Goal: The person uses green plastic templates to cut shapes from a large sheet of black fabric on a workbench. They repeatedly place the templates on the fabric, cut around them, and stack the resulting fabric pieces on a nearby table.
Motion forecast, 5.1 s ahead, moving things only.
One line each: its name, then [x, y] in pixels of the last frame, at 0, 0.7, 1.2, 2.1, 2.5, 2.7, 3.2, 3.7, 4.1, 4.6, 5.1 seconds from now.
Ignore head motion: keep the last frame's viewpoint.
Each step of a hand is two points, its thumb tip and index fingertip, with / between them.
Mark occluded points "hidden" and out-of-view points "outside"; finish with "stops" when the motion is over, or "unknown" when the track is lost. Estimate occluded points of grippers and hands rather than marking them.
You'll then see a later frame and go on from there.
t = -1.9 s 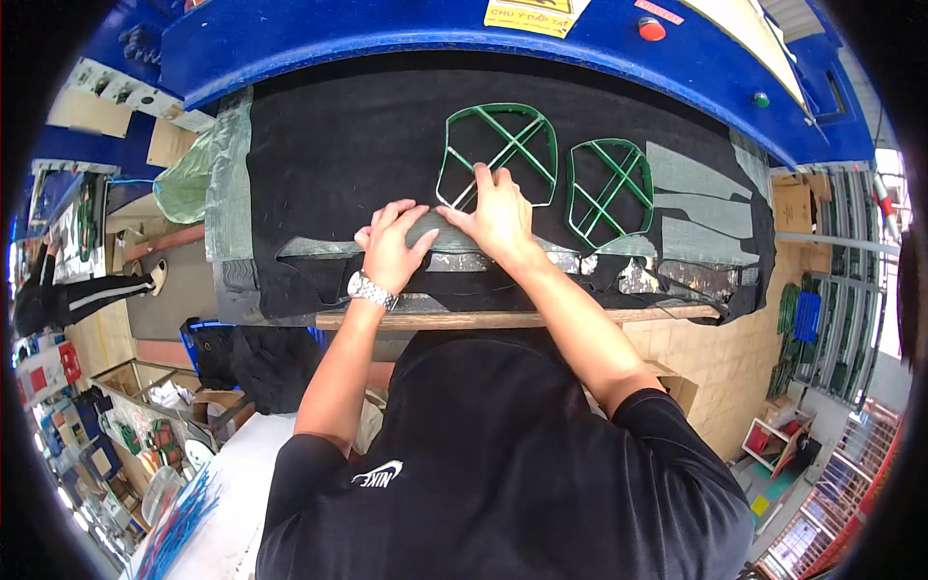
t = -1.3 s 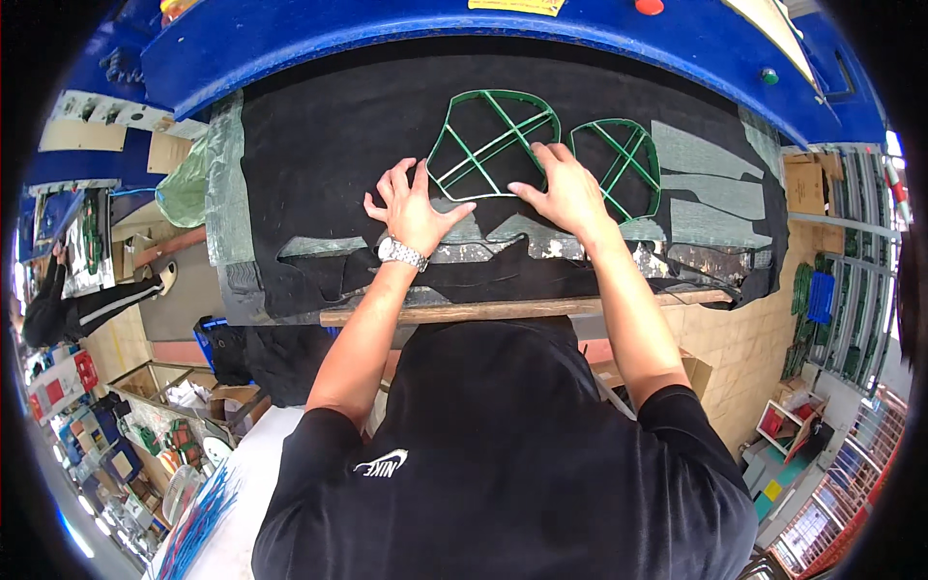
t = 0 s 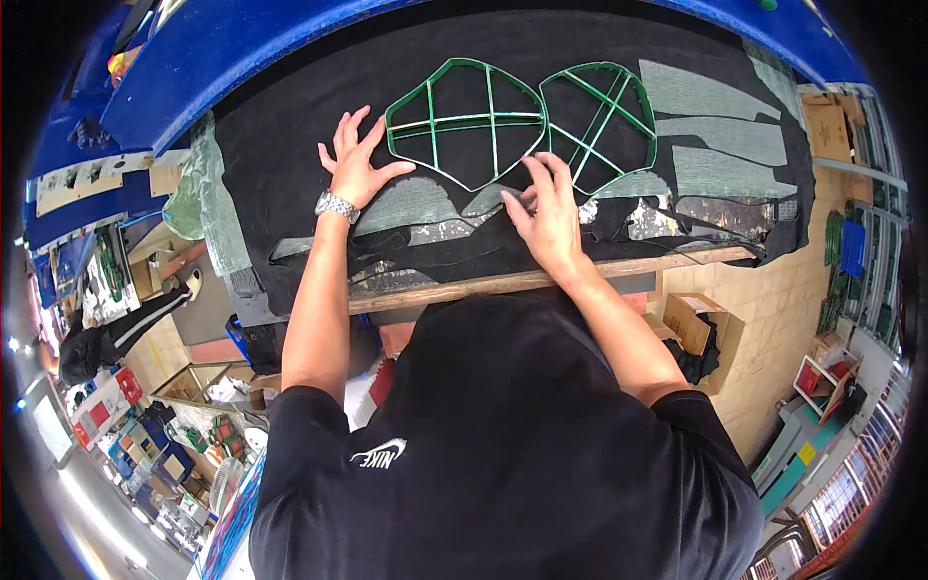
large green cutting template: [467, 122] [468, 119] [470, 125] [461, 39] [461, 39] [461, 39] [461, 39] [461, 39] [461, 39] [461, 39] [449, 99]
small green cutting template: [599, 125] [599, 125] [599, 125] [599, 125] [599, 125] [599, 125] [599, 125] [599, 125] [598, 102] [698, 106] [696, 112]
rounded black fabric piece: hidden hidden hidden hidden hidden hidden hidden hidden hidden [609, 147] [426, 216]
sliding cutting table with black fabric sheet: [493, 152] [493, 152] [493, 152] [510, 52] [490, 57] [495, 55] [461, 54] [468, 99] [476, 142] stops
left hand: [411, 170]/[387, 119] [411, 161]/[389, 114] [412, 168]/[393, 120] [443, 181]/[428, 151] [430, 137]/[414, 108] [429, 130]/[413, 100] [455, 119]/[431, 93] [493, 177]/[477, 163] [542, 171]/[536, 164] [611, 195]/[611, 165] [382, 291]/[384, 232]
right hand: [507, 198]/[524, 158] [501, 184]/[503, 169] [508, 188]/[507, 175] [782, 17]/[764, 11] [641, 65]/[643, 65] [603, 110]/[609, 83] [621, 94]/[626, 77] [617, 152]/[628, 116] [578, 174]/[584, 124] [677, 153]/[689, 115] [490, 125]/[486, 83]

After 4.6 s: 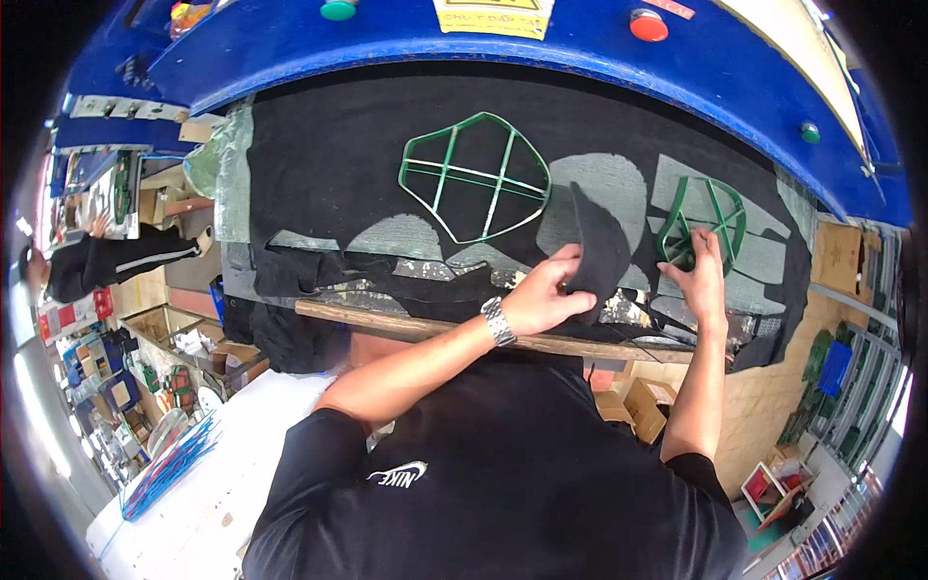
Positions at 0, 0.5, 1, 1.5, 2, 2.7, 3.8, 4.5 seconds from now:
large green cutting template: [474, 177] [465, 163] [515, 152] [623, 167] stops
rounded black fabric piece: [599, 249] [409, 272] [345, 270] [345, 270] [345, 270] [361, 286] [377, 265] [351, 271]
angular black fabric piece: hidden hidden [461, 195] [476, 180] [450, 192] [364, 268] [382, 249] [356, 256]
left hand: [585, 296]/[595, 267] [352, 329]/[368, 276] [366, 230]/[356, 215] [444, 161]/[431, 158] [438, 234]/[441, 190] [348, 286]/[350, 288] [354, 261]/[354, 262] [359, 263]/[347, 253]
right hand: [668, 265]/[692, 230] [493, 200]/[502, 159] [501, 193]/[517, 132] [647, 224]/[619, 171] [500, 216]/[491, 152] [415, 218]/[432, 221] [433, 190]/[438, 176] [392, 218]/[399, 203]

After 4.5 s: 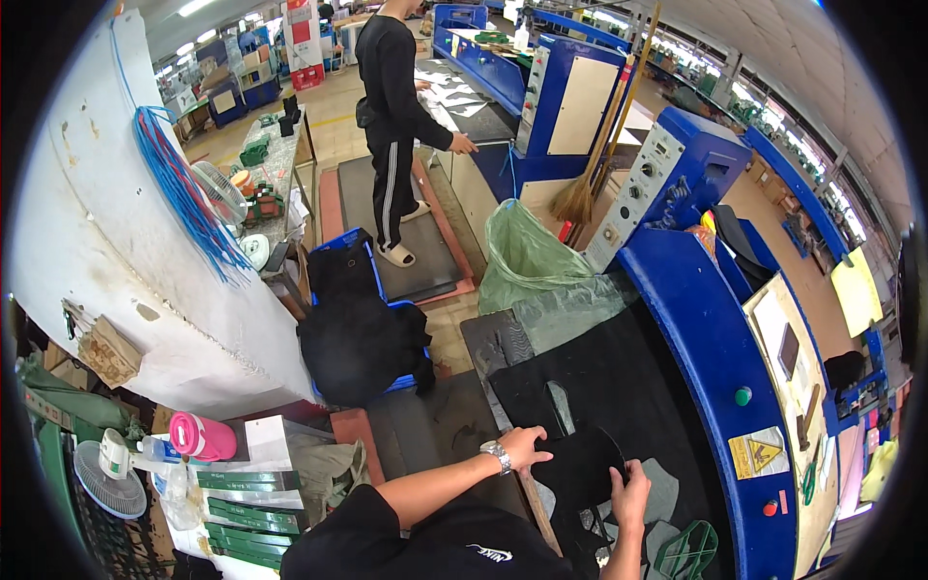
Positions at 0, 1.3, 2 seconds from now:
rounded black fabric piece: [579, 470] outside outside
angular black fabric piece: [581, 464] outside outside
left hand: [550, 456]/[544, 438] outside/[489, 571] outside
right hand: [611, 471]/[623, 470] [527, 524]/[527, 515] [489, 573]/[485, 561]

